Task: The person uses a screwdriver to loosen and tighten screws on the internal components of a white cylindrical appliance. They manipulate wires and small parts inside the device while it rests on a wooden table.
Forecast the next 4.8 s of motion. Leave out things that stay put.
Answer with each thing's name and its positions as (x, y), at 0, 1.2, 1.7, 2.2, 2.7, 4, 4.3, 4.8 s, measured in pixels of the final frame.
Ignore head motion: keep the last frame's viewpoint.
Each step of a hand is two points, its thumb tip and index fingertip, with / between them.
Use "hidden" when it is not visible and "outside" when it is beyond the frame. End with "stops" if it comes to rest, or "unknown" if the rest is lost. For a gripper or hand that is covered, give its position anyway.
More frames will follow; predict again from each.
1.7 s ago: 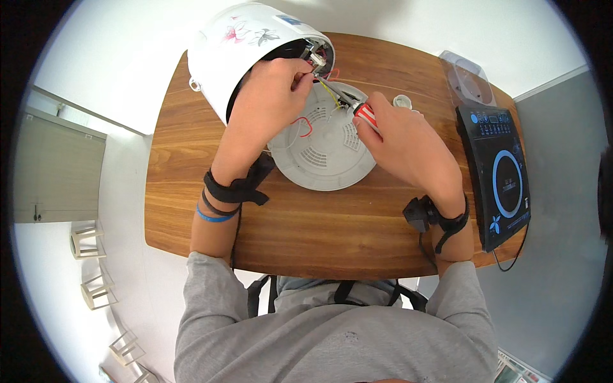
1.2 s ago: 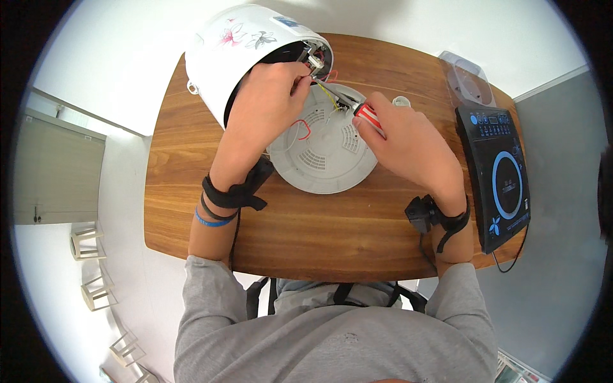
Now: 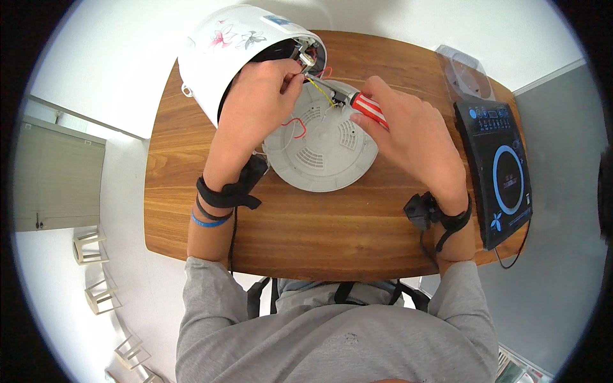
stars-and-stripes screwdriver: (358, 101) (364, 102) (375, 108) (374, 120) (410, 103) (387, 118) stops
clear plastic screw tray: (466, 75) (466, 75) (466, 75) (466, 75) (466, 75) (447, 65) (442, 63) (352, 164)
left hand: (300, 78)/(297, 80) (304, 97)/(290, 91) (304, 124)/(298, 112) (300, 119)/(300, 115) (308, 135)/(300, 136) (307, 146)/(299, 142) (314, 142)/(306, 136) (326, 183)/(326, 171)
right hand: (361, 112)/(371, 101) (369, 110)/(379, 101) (385, 116)/(390, 105) (380, 123)/(388, 114) (402, 98)/(416, 99) (452, 84)/(455, 80) (454, 100)/(450, 92) (393, 215)/(389, 203)

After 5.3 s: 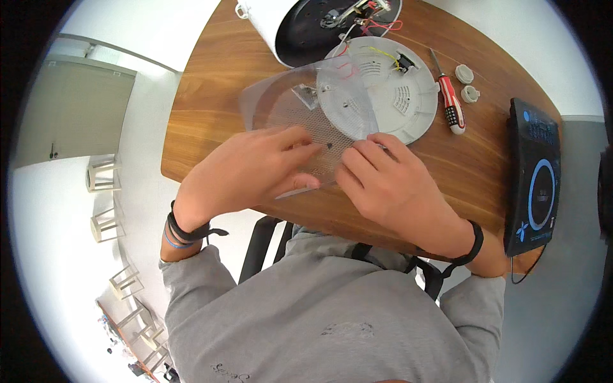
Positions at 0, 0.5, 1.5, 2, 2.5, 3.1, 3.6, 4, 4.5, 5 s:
white floral rice cooker body: (318, 21) (318, 21) (318, 21) outside outside outside outside stops
stars-and-stripes screwdriver: (447, 92) (447, 92) (447, 92) (447, 92) (447, 92) (424, 54) (426, 59) (432, 66) (478, 39) outside
clear plastic screw tray: (308, 124) (265, 151) (238, 98) (189, 82) stops
left hand: (313, 181)/(311, 152) (281, 192)/(275, 164) (262, 137)/(253, 91) (308, 88)/(297, 33) (323, 53)/(326, 16) (336, 36)/(327, 28) (359, 32)/(364, 6) (353, 25)/(364, 5) (349, 37)/(366, 2) (351, 41)/(370, 9)
right hand: (360, 184)/(356, 173) (324, 190)/(319, 182) (400, 21)/outside (404, 24)/(418, 34) (433, 26)/(441, 48) (424, 61)/(434, 61) (419, 55)/(425, 53) (435, 72)/(438, 61) (490, 44)/(495, 31) (454, 11)/outside

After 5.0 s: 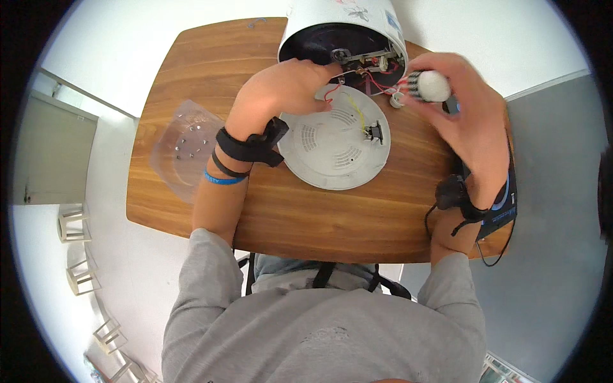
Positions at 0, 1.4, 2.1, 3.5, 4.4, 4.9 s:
stars-and-stripes screwdriver: (410, 85) (350, 108) (351, 113) (350, 115) (353, 113) (353, 110)
left hand: (326, 107)/(339, 74) (308, 85)/(340, 73) (328, 85)/(352, 70) (322, 77)/(349, 70) stops
right hand: (410, 96)/(422, 65) (369, 142)/(353, 152) (369, 146)/(357, 159) (367, 170)/(351, 161) (373, 164)/(368, 148) (387, 172)/(361, 151)

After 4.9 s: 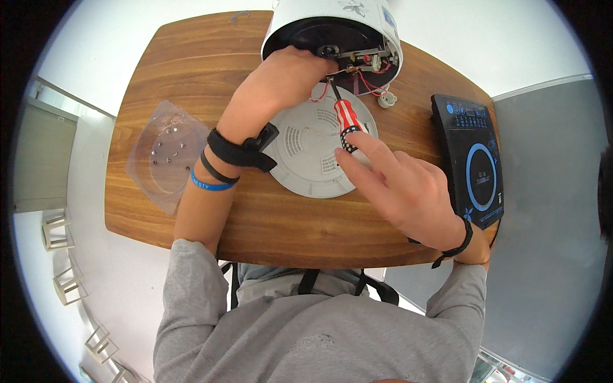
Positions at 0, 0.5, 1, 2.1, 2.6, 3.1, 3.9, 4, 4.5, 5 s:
right hand: (376, 176)/(350, 155) (363, 172)/(342, 150) (366, 169)/(343, 149) (365, 156)/(352, 141) (364, 164)/(354, 154) (368, 151)/(362, 141) (366, 156)/(345, 132) (365, 158)/(346, 135) (360, 160)/(339, 148) (358, 166)/(351, 163)

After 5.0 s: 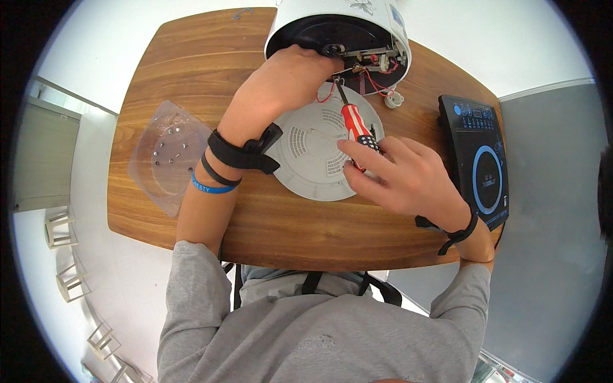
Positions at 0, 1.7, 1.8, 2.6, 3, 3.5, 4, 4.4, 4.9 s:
stars-and-stripes screwdriver: (351, 117) (353, 117) (353, 117) (354, 132) (356, 145) (357, 153) (366, 166) (373, 160) (376, 140)
left hand: (312, 75)/(341, 66) (315, 75)/(341, 66) (315, 74)/(341, 66) (312, 87)/(336, 72) (320, 92)/(339, 81) (315, 93)/(331, 92) (313, 92)/(324, 92) (307, 90)/(321, 93) (306, 96)/(310, 98)
right hand: (363, 170)/(355, 167) (362, 172)/(362, 168) (362, 173)/(361, 169) (363, 189)/(365, 192) (367, 205)/(371, 209) (370, 209)/(374, 212) (380, 218)/(380, 221) (371, 209)/(376, 210) (372, 174)/(372, 161)

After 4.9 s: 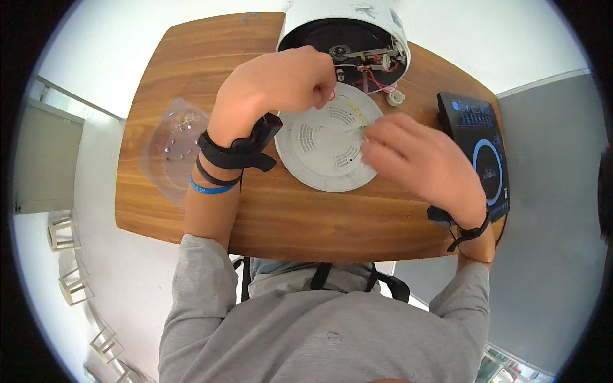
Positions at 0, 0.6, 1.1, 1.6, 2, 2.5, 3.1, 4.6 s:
white floral rice cooker body: (343, 37) (343, 37) (343, 37) (343, 37) (343, 37) (343, 37) (343, 37) (328, 27)
stars-and-stripes screwdriver: (380, 132) (382, 111) (394, 97) (396, 130) (407, 132) (404, 135) (408, 130) (399, 41)
left hand: (313, 94)/(317, 96) (318, 81)/(329, 79) (295, 106)/(302, 103) (301, 102)/(313, 98) (285, 130)/(298, 122) (181, 148)/(180, 141) (295, 162)/(317, 125) (321, 107)/(323, 92)
right hand: (376, 164)/(377, 150) (391, 112)/(400, 90) (401, 103)/(411, 83) (400, 151)/(404, 127) (405, 149)/(412, 131) (405, 148)/(412, 133) (411, 139)/(416, 127) (384, 48)/(398, 41)

